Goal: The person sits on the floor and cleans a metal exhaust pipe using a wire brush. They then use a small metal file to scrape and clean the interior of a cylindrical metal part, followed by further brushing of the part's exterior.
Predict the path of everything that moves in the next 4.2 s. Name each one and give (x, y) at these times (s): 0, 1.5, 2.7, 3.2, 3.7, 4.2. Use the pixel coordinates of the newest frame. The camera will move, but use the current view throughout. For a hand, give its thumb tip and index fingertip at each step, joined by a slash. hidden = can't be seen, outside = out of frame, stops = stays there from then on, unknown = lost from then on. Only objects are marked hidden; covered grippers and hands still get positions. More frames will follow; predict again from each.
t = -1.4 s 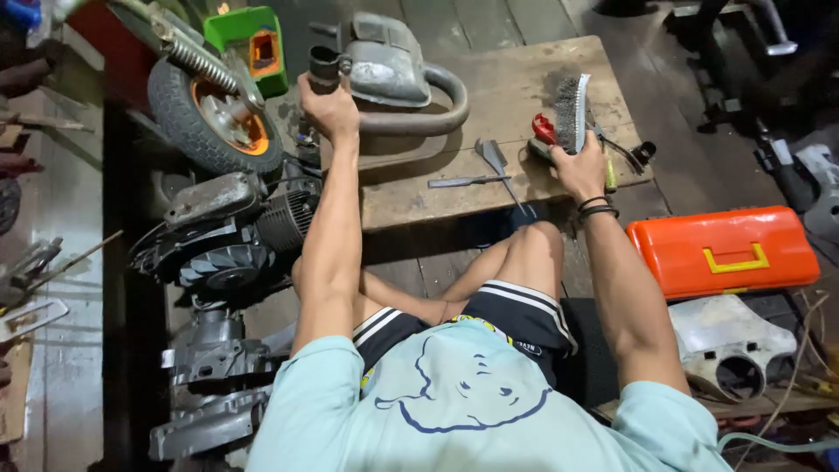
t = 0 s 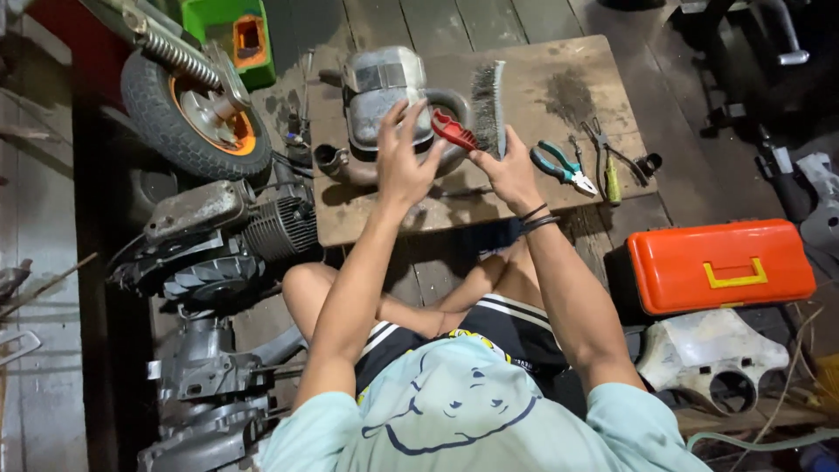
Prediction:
wire brush with red handle: (482, 121) (504, 128) (570, 142) (555, 145) (556, 136) (553, 134)
left hand: (445, 141)/(423, 102) (459, 166)/(444, 148) (467, 176)/(455, 151) (397, 173)/(388, 164) (355, 176)/(298, 147) (374, 169)/(349, 149)
right hand: (470, 154)/(480, 135) (494, 127)/(518, 119) (573, 150)/(583, 138) (545, 162)/(558, 156) (546, 160)/(549, 153) (542, 158)/(546, 152)

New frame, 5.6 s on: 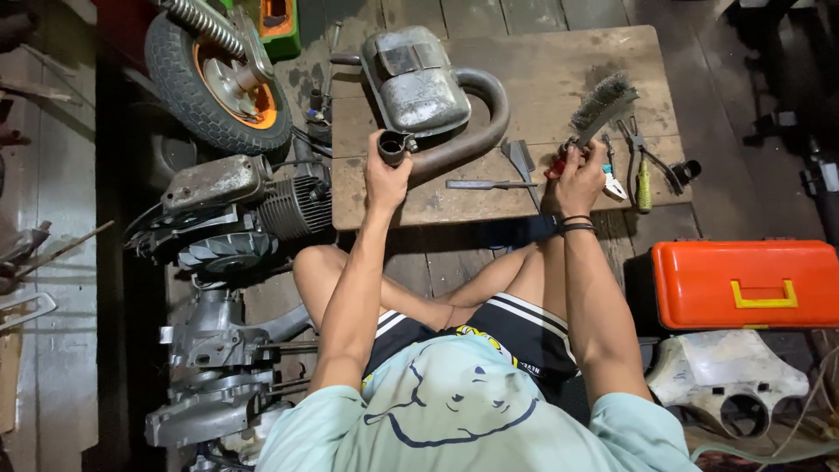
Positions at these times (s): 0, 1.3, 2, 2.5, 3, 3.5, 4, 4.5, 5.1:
metal exhaust muffler with curved pipe: (422, 97) (425, 100) (429, 75) (422, 66) (420, 69) (426, 84) (431, 105) (431, 112) (435, 99)
wire brush with red handle: (591, 121) (578, 125) (576, 122) (589, 118) (589, 107) (579, 106) (581, 109) stops
left hand: (410, 157)/(392, 134) (430, 163)/(406, 137) (444, 102)/(429, 76) (468, 73)/(452, 58) (477, 91)/(441, 53) (490, 105)/(457, 96) (458, 169)/(438, 148) (452, 189)/(433, 178) (452, 154)/(440, 142)

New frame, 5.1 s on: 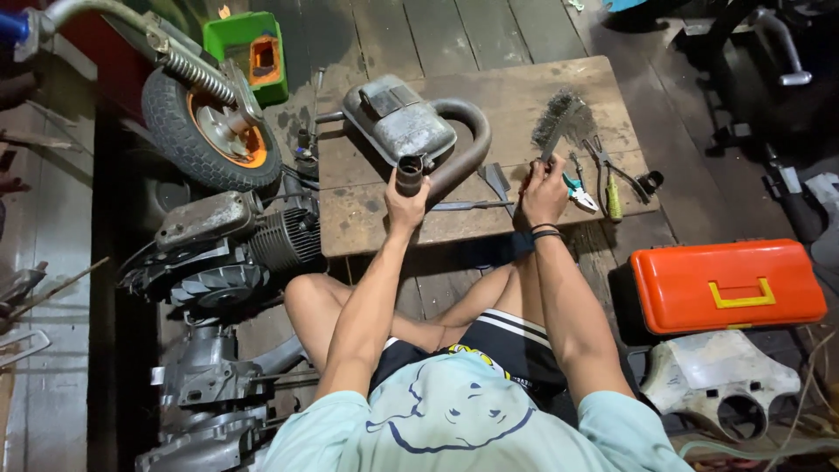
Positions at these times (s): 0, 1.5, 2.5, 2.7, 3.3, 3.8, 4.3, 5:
metal exhaust muffler with curved pipe: (409, 130) (405, 124) (385, 82) (368, 90) (359, 105) (361, 98) (355, 96) (359, 105)
wire brush with red handle: (551, 138) (508, 142) (515, 141) (518, 144) (518, 140) (495, 75) (499, 69) (490, 127)
left hand: (429, 180)/(417, 170) (431, 161)/(419, 158) (443, 91)/(435, 70) (431, 103)/(424, 81) (411, 114)/(409, 91) (432, 121)/(428, 93) (431, 122)/(428, 96) (436, 116)/(429, 94)
right hand: (540, 162)/(547, 158) (515, 165)/(522, 159) (518, 172)/(529, 157) (518, 173)/(528, 158) (520, 170)/(528, 158) (503, 114)/(493, 105) (500, 107)/(491, 101) (498, 156)/(495, 157)

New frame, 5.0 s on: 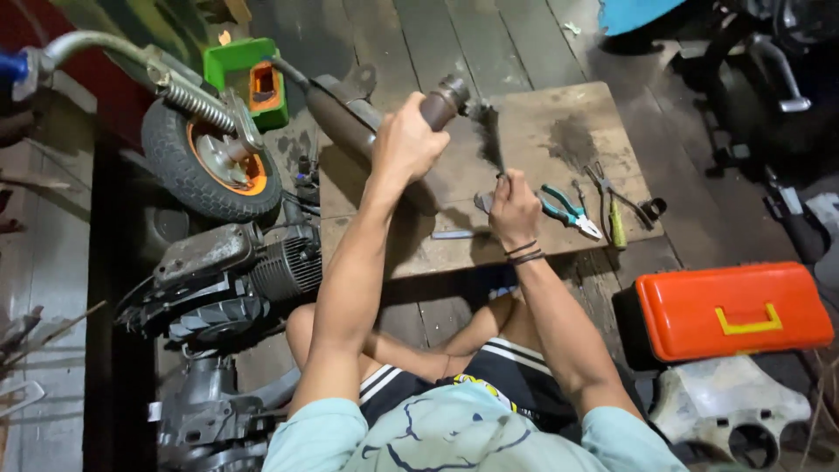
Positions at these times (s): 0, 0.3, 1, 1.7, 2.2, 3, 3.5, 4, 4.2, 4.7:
metal exhaust muffler with curved pipe: (362, 128) (366, 120) (364, 128) (365, 121) (361, 122) (359, 124) (358, 118) (365, 114) stops
wire brush with red handle: (494, 147) (486, 97) (486, 141) (494, 84) (502, 95) (502, 137) (493, 140) (522, 123) (483, 81) (488, 106)
left hand: (440, 138)/(432, 115) (443, 146)/(435, 118) (437, 141)/(429, 116) (437, 141)/(434, 110) (439, 139)/(432, 117) (430, 128)/(426, 103) (432, 124)/(426, 98) (435, 131)/(430, 104) (439, 133)/(435, 109) (439, 136)/(437, 110)
right hand: (503, 176)/(500, 176) (496, 138)/(491, 133) (495, 174)/(492, 174) (496, 127)/(487, 125) (497, 137)/(497, 132) (501, 170)/(501, 169) (497, 176)/(498, 171) (520, 162)/(517, 159) (490, 127)/(488, 120) (487, 149)/(488, 141)

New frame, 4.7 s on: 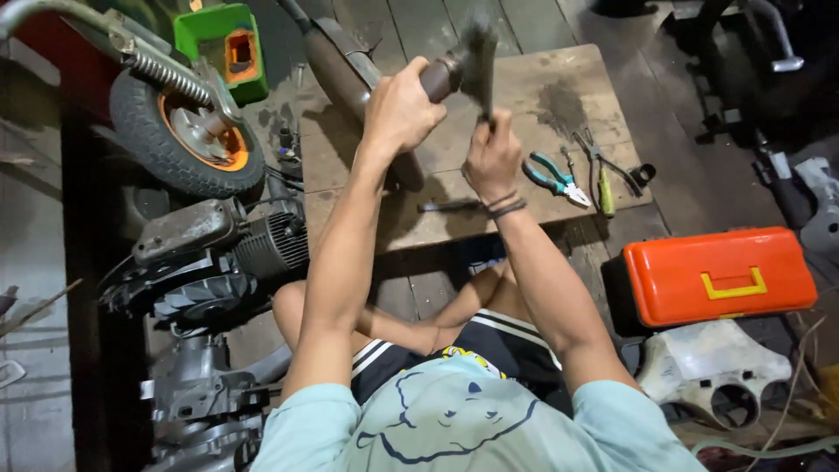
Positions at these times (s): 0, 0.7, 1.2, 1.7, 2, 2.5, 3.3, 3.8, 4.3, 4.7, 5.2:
metal exhaust muffler with curved pipe: (357, 84) (345, 92) (350, 73) (342, 77) (340, 82) (330, 76) (335, 86) (347, 84) (340, 96) (348, 104) (344, 106)
wire brush with red handle: (482, 79) (552, 135) (545, 171) (470, 127) (476, 153) (498, 139) (460, 157) (478, 162) (486, 158) (471, 143) (463, 146)
left hand: (433, 111)/(430, 84) (397, 85)/(387, 60) (424, 133)/(417, 112) (445, 148)/(430, 129) (442, 150)/(428, 133) (434, 137)/(413, 119) (437, 155)/(422, 136) (447, 160)/(431, 141) (449, 161)/(433, 143) (451, 175)/(442, 149) (454, 165)/(441, 144)
right hand: (482, 124)/(483, 115) (551, 172)/(552, 171) (549, 198)/(532, 195) (491, 151)/(472, 161) (495, 174)/(503, 190) (515, 160)/(517, 171) (469, 164)/(478, 169) (493, 180)/(499, 188) (507, 181)/(516, 194) (488, 164)/(496, 176) (477, 163)/(490, 174)

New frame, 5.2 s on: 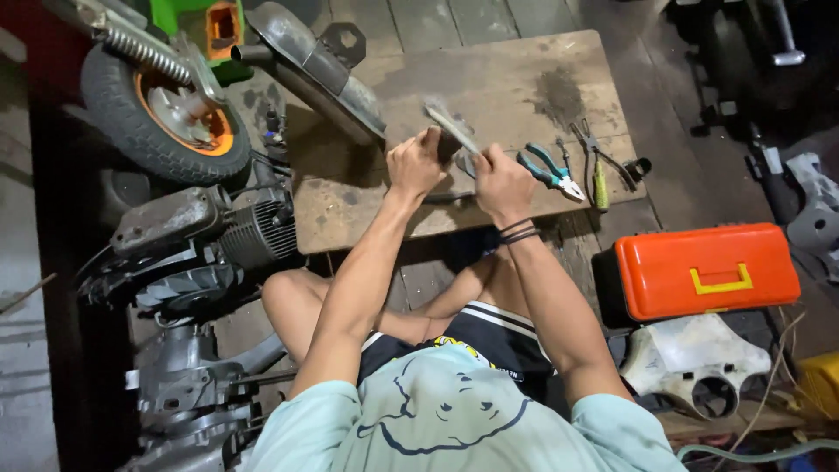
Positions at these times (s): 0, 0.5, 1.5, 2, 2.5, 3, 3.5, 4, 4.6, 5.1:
metal exhaust muffler with curved pipe: (333, 89) (339, 85) (335, 91) (326, 96) (329, 98) (340, 97) (333, 96) (325, 88) (319, 97) (318, 99)
wire brush with red handle: (459, 135) (464, 131) (478, 143) (476, 151) (502, 152) (484, 160) (499, 163) (503, 146) (485, 130) (481, 125)
right hand: (473, 153)/(485, 164) (485, 156)/(496, 171) (493, 162)/(502, 173) (490, 167)/(502, 177) (515, 174)/(530, 184) (496, 177)/(511, 184) (516, 181)/(521, 194) (517, 170)/(525, 185) (498, 147)/(510, 163) (499, 148)/(509, 158)

